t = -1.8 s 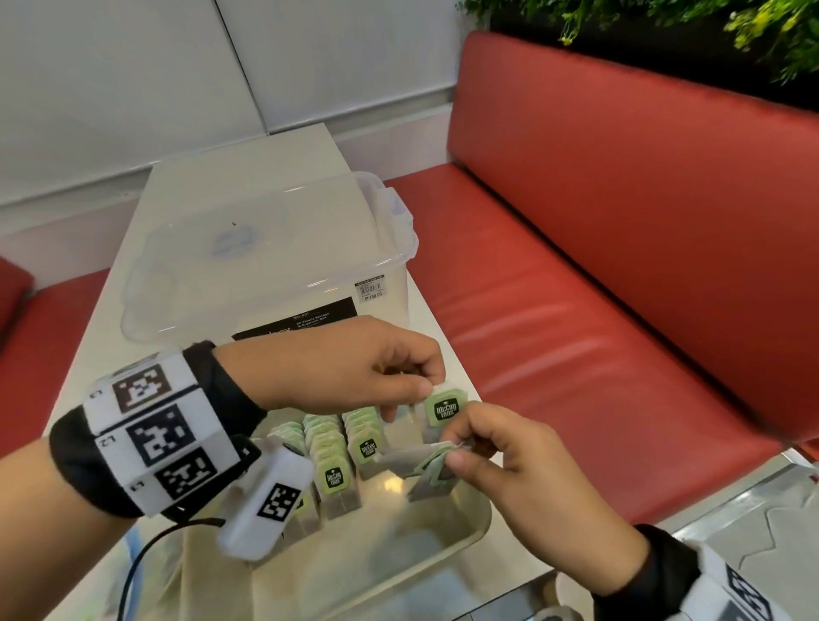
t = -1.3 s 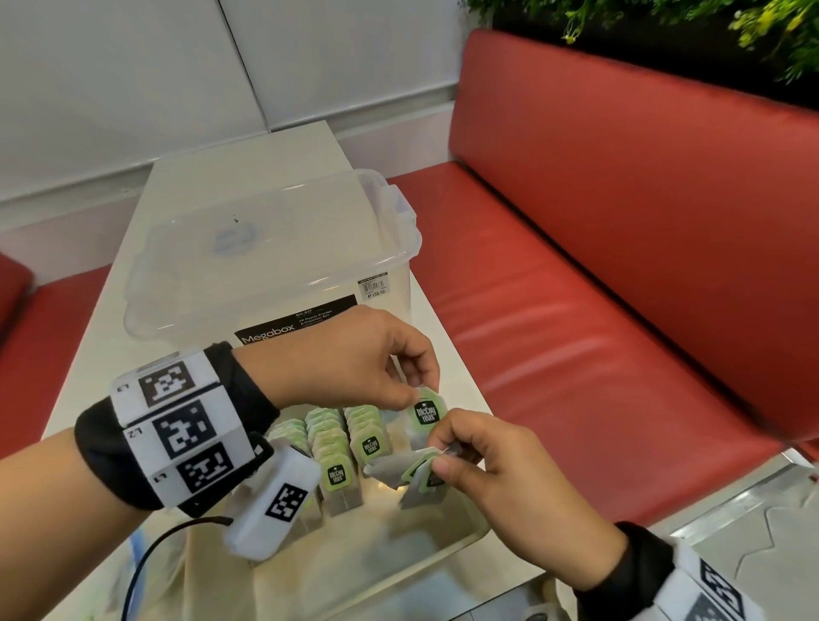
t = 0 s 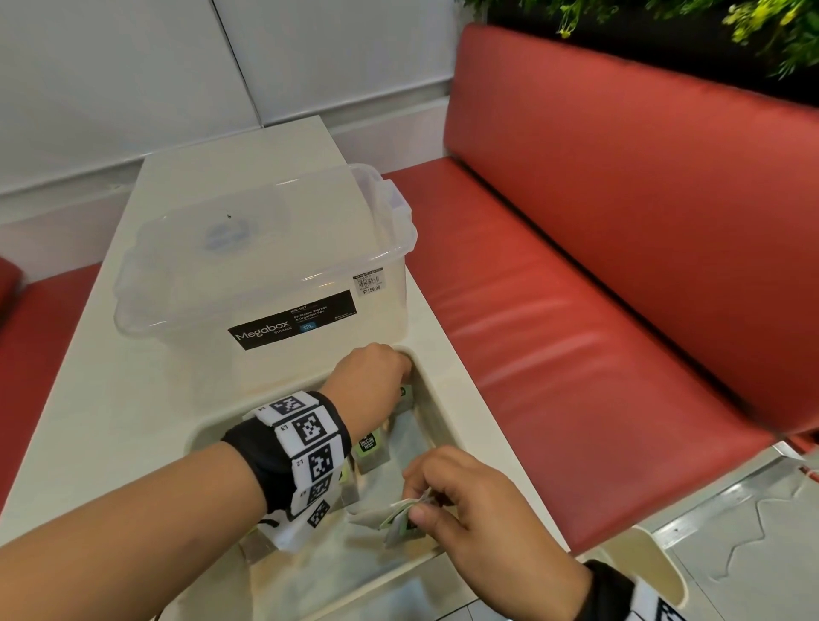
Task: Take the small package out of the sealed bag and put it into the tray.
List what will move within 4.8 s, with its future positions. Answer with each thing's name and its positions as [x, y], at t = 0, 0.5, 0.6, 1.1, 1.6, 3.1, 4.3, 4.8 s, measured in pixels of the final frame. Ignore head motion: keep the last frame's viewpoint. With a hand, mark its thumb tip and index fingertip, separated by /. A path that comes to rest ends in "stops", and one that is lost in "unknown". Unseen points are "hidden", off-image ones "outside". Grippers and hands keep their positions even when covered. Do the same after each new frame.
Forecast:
green-tagged tea packet: hidden hidden hidden hidden [389, 438] [400, 396] hidden hidden
green-tagged tea packet: hidden hidden hidden hidden [432, 446] [422, 513] [414, 433] [401, 397]
left hand: [390, 375]/[398, 375] [378, 368]/[389, 367] [378, 368]/[390, 366] [385, 365]/[400, 340] [409, 434]/[437, 385] [371, 379]/[373, 385] [411, 426]/[424, 391] [393, 379]/[401, 378]
right hand: [409, 513]/[405, 499] [407, 515]/[402, 499] [409, 516]/[402, 501] [407, 509]/[400, 495] [421, 416]/[413, 402] [409, 489]/[401, 493] [404, 411]/[419, 400] [413, 473]/[411, 454]

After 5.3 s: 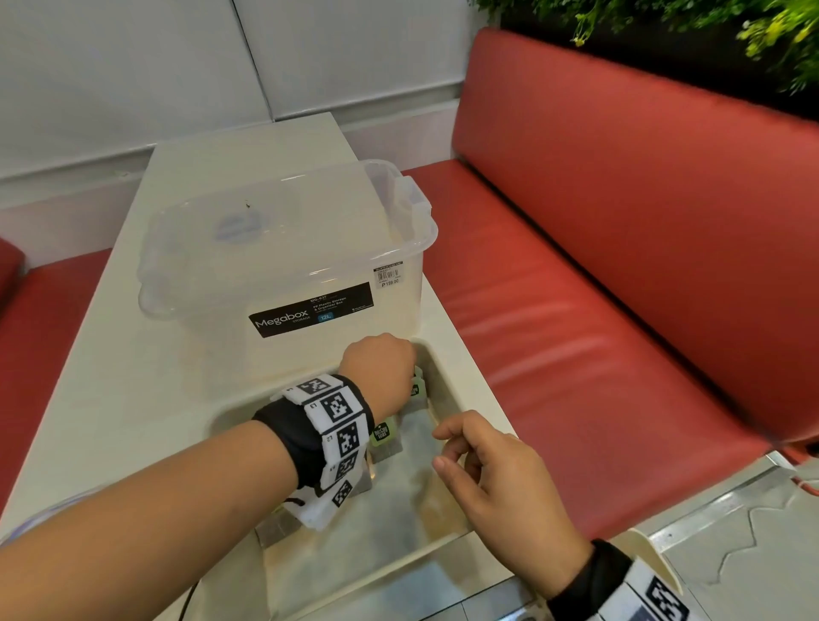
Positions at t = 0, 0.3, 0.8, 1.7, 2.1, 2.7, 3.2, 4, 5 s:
clear zip bag with blue seal: [45, 515] [45, 515] [45, 515] outside outside outside outside outside outside
left hand: [399, 370]/[399, 369] [394, 370]/[395, 365] [374, 351]/[377, 340] outside outside outside outside outside outside
right hand: [433, 468]/[431, 442] [432, 470]/[427, 449] [428, 459]/[426, 448] outside/[28, 582] [17, 591]/[24, 600] outside/[15, 573] outside outside outside

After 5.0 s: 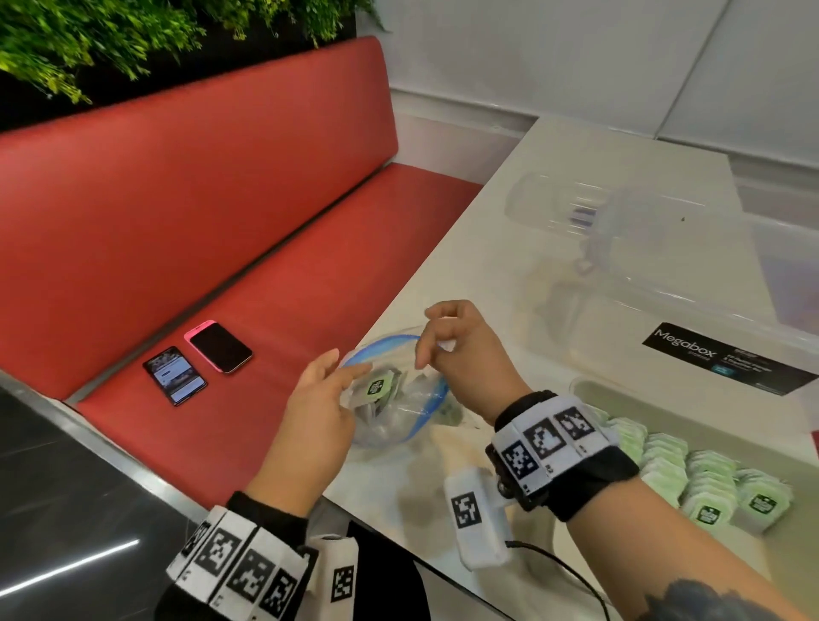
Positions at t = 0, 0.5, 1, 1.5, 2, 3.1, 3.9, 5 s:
clear zip bag with blue seal: [394, 394] [411, 406] [395, 405] [403, 413] [419, 420] [413, 409] stops
handful of tea packets: hidden hidden hidden [405, 398] [436, 376] [681, 470] [693, 481] [652, 464]
green-tagged tea packet: hidden hidden hidden hidden hidden [770, 425] [783, 519] [814, 524]
left hand: [334, 409]/[372, 361] [395, 430]/[380, 357] [397, 429]/[374, 370] [399, 433]/[376, 370] [394, 378]/[387, 352] [732, 470]/[681, 425] [737, 511]/[693, 444] [680, 480]/[665, 423]
right hand: [436, 359]/[416, 355] [457, 398]/[436, 349] [401, 396]/[408, 398] [414, 393]/[428, 391] [443, 366]/[457, 368] [768, 410]/[787, 417] [793, 490]/[793, 495] [727, 434]/[754, 453]

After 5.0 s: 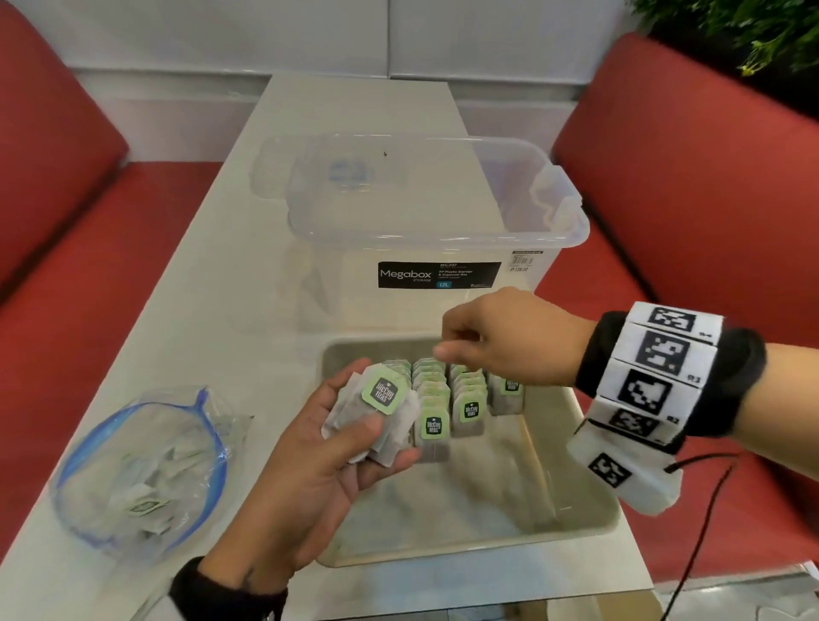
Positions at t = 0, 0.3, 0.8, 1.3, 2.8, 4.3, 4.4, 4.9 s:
handful of tea packets: [374, 415] [379, 417] [376, 429] [377, 430] [380, 430] [423, 435] [419, 429] [438, 436]
green-tagged tea packet: hidden [398, 399] [494, 360] [512, 397] hidden [517, 399] stops
green-tagged tea packet: hidden hidden hidden hidden hidden [450, 334] [457, 321] [470, 373]
left hand: [390, 421]/[383, 366] [420, 438]/[391, 366] [395, 436]/[372, 366] [396, 440]/[375, 371] [392, 419]/[378, 371] [432, 434]/[418, 371] [433, 430]/[412, 359] [443, 448]/[453, 360]
right hand: [425, 354]/[452, 359] [399, 378]/[415, 367] [504, 350]/[494, 343] [518, 376]/[511, 379] [521, 417]/[498, 414] [441, 304]/[430, 307] [454, 307]/[447, 311] [476, 353]/[471, 351]

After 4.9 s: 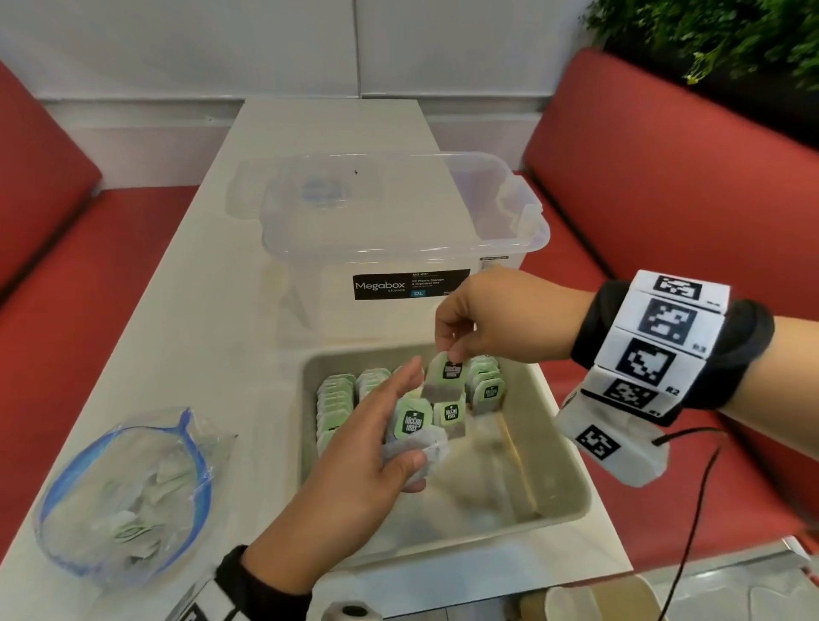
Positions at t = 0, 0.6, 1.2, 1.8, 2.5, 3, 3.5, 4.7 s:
handful of tea packets: [415, 438] [387, 447] [384, 444] [372, 434] [404, 459] hidden hidden hidden
green-tagged tea packet: [445, 376] [493, 409] [493, 405] hidden hidden [493, 404] [493, 404] hidden
green-tagged tea packet: hidden hidden hidden hidden [408, 473] [418, 395] [437, 385] [492, 411]
green-tagged tea packet: hidden hidden hidden hidden hidden [388, 438] [396, 429] [402, 452]
left hand: [421, 449]/[424, 364] [397, 457]/[383, 377] [395, 451]/[376, 371] [359, 412]/[381, 374] [400, 431]/[424, 398] [380, 419]/[400, 387] [385, 414]/[412, 403] [390, 440]/[412, 426]
right hand: [448, 357]/[443, 354] [492, 380]/[491, 385] [494, 387]/[493, 376] [406, 426]/[388, 415] [444, 452]/[411, 461] [413, 364]/[407, 363] [441, 362]/[432, 364] [493, 382]/[493, 382]

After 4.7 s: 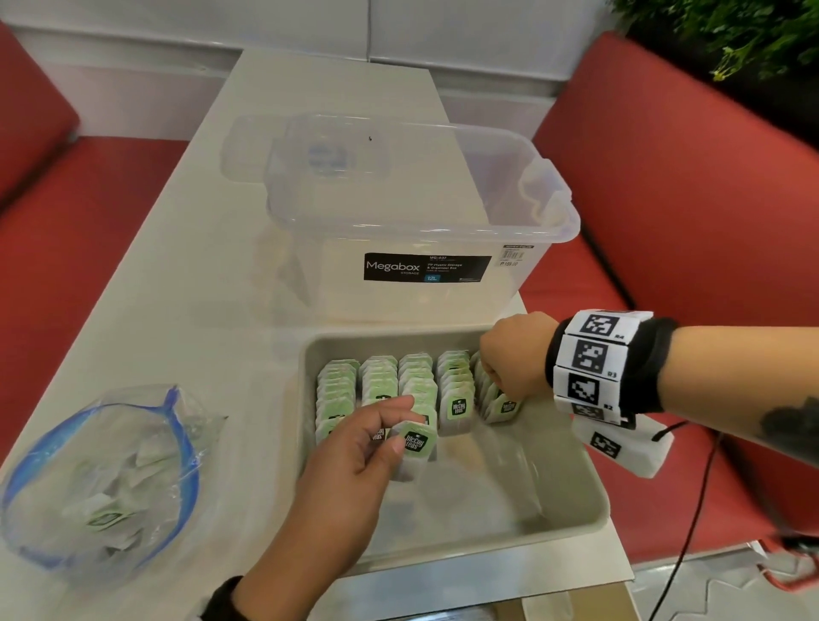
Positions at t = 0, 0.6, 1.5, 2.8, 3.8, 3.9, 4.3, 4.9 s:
clear zip bag with blue seal: [102, 487] [102, 487] [102, 487] [102, 487] [93, 512] [81, 522] [68, 531] [89, 520]
green-tagged tea packet: [411, 449] [404, 436] [448, 417] [504, 412] [496, 426] stops
left hand: [399, 436]/[427, 424] [393, 422]/[404, 388] [449, 420]/[459, 411] [401, 452]/[421, 427] [46, 545]/[2, 511] [34, 541]/[33, 541] outside [37, 509]/[81, 507]
right hand: [505, 377]/[504, 377] [474, 383]/[486, 372] [462, 412]/[465, 394] [513, 387]/[512, 377] unknown

